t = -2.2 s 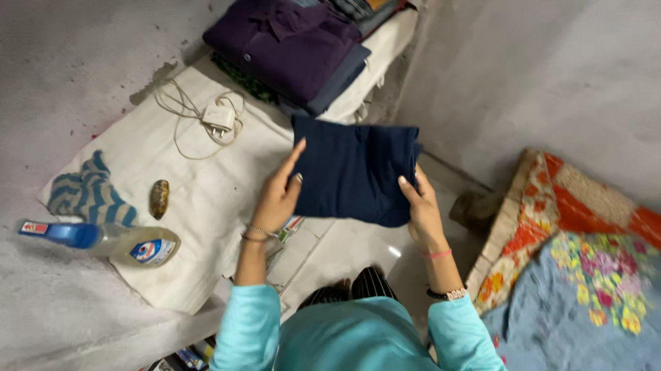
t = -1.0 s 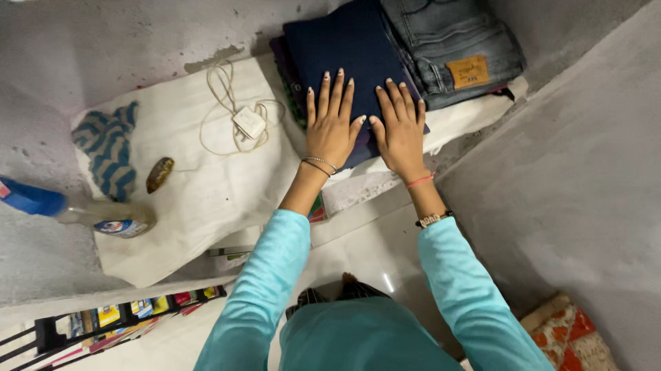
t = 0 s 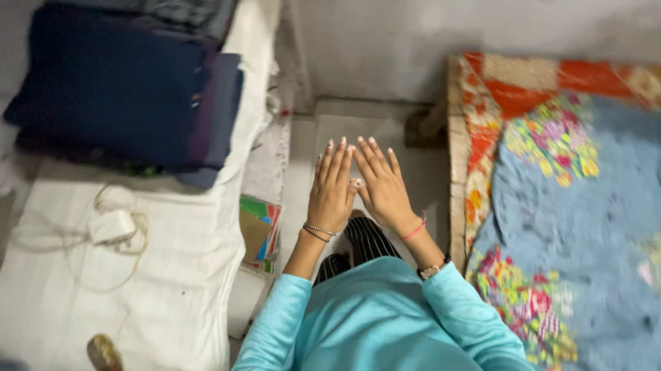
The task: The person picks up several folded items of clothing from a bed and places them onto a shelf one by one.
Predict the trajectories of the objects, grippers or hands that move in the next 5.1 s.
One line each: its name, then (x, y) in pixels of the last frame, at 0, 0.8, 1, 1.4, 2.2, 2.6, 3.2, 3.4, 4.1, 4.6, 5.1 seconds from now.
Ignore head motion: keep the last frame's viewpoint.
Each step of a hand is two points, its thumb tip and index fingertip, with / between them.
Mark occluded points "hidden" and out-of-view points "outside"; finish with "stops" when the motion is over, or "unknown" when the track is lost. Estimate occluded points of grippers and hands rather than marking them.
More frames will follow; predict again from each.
left hand: (356, 179)/(348, 146) (470, 316)/(492, 287) (479, 363)/(504, 336) outside outside outside outside outside (653, 199)/(625, 189) (615, 158)/(610, 156) (614, 151)/(587, 160)
right hand: (356, 183)/(355, 148) (463, 312)/(491, 288) (473, 363)/(506, 341) outside outside outside outside outside outside outside outside

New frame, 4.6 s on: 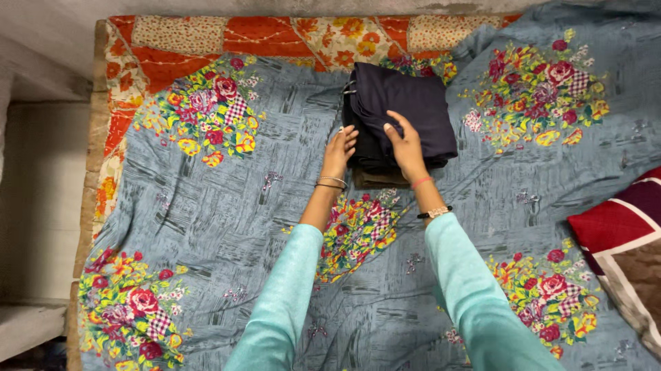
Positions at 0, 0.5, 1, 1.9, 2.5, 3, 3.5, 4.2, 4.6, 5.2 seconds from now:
folded purple-grey drawstring garment: (403, 111) (392, 117) (394, 118) (352, 359) outside outside outside outside outside outside
left hand: (342, 131)/(354, 127) (360, 121)/(353, 131) (364, 129)/(365, 107) (302, 334)/(303, 293) outside outside outside outside outside outside
right hand: (385, 127)/(386, 114) (392, 132)/(400, 121) (431, 132)/(432, 130) (400, 350)/(398, 304) outside/(299, 362) outside outside outside outside outside

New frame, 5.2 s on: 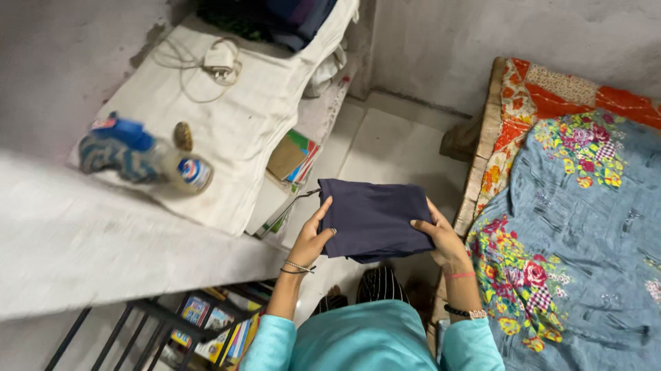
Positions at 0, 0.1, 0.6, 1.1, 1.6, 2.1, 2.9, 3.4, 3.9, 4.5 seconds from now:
folded purple-grey drawstring garment: (376, 218) (379, 205) (410, 120) (402, 15) outside outside outside stops
left hand: (335, 231)/(333, 196) (336, 219)/(335, 186) (370, 149)/(363, 117) (365, 62)/(352, 29) outside outside outside outside (340, 15)/outside (382, 52)/(374, 21)
right hand: (412, 225)/(413, 193) (415, 212)/(417, 182) (442, 133)/(442, 101) (433, 35)/(426, 1) outside outside outside outside (336, 5)/outside (384, 53)/(387, 23)

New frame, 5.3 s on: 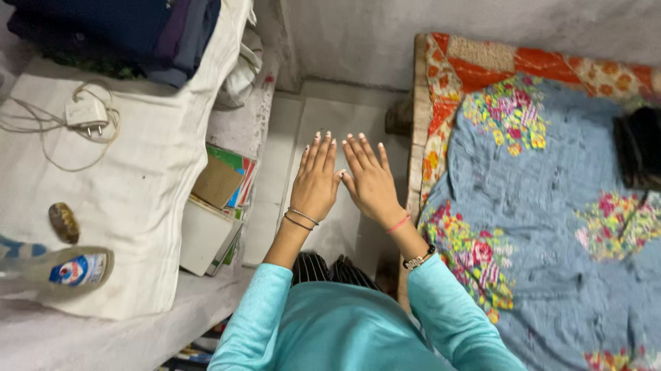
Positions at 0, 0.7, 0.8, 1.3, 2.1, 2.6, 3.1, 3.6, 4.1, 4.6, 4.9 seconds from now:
folded black trousers with label patch: (644, 146) (644, 146) (644, 146) (644, 146) (644, 146) (644, 146) (644, 146) (644, 146) (595, 136) (603, 135) (627, 136)
left hand: (341, 171)/(332, 139) (380, 267)/(383, 233) (390, 278)/(394, 243) (467, 350)/(477, 318) (604, 368)/(620, 338) outside outside outside (554, 151)/(535, 153) (566, 136)/(551, 152) (577, 146)/(564, 151)
right hand: (343, 174)/(346, 141) (381, 269)/(395, 239) (391, 280)/(404, 249) (469, 350)/(490, 323) outside/(630, 350) outside outside outside (623, 155)/(612, 158) (629, 142)/(614, 151) (653, 154)/(638, 152)

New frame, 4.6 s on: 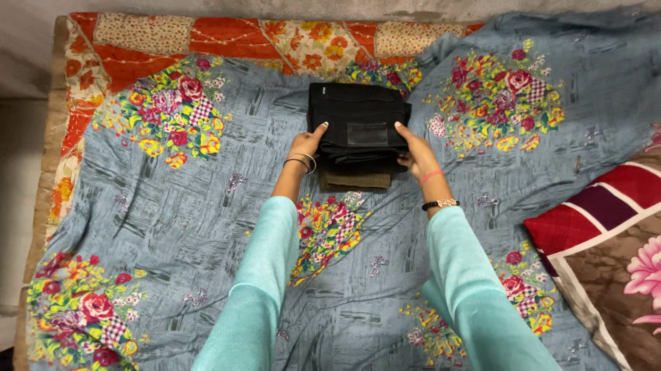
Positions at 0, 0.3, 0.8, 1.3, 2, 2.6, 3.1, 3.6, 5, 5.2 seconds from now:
folded black trousers with label patch: (357, 121) (366, 126) (338, 232) (226, 350) outside outside outside outside outside outside
left hand: (326, 125)/(320, 144) (326, 139)/(324, 144) (294, 238)/(299, 230) (202, 352)/(207, 333) outside outside outside outside outside outside
right hand: (399, 126)/(394, 136) (406, 144)/(398, 141) (395, 238)/(389, 224) (301, 329)/(294, 309) outside outside outside outside outside outside

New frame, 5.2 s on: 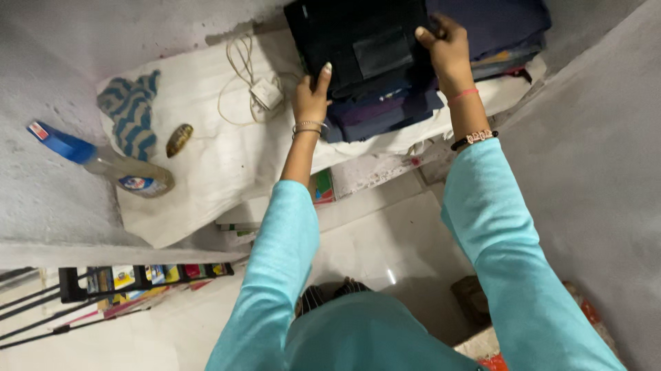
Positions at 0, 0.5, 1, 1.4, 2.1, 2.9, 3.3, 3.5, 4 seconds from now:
folded black trousers with label patch: (362, 41) (345, 45) (345, 45) (345, 45) (345, 45) hidden hidden hidden hidden
left hand: (329, 68)/(324, 78) (355, 104)/(344, 64) (372, 148)/(376, 110) (365, 196)/(380, 162) (339, 358)/(372, 341) outside outside outside outside
right hand: (416, 30)/(430, 11) (380, 89)/(390, 50) (372, 152)/(385, 114) (365, 198)/(386, 167) (337, 358)/(375, 352) outside outside outside outside

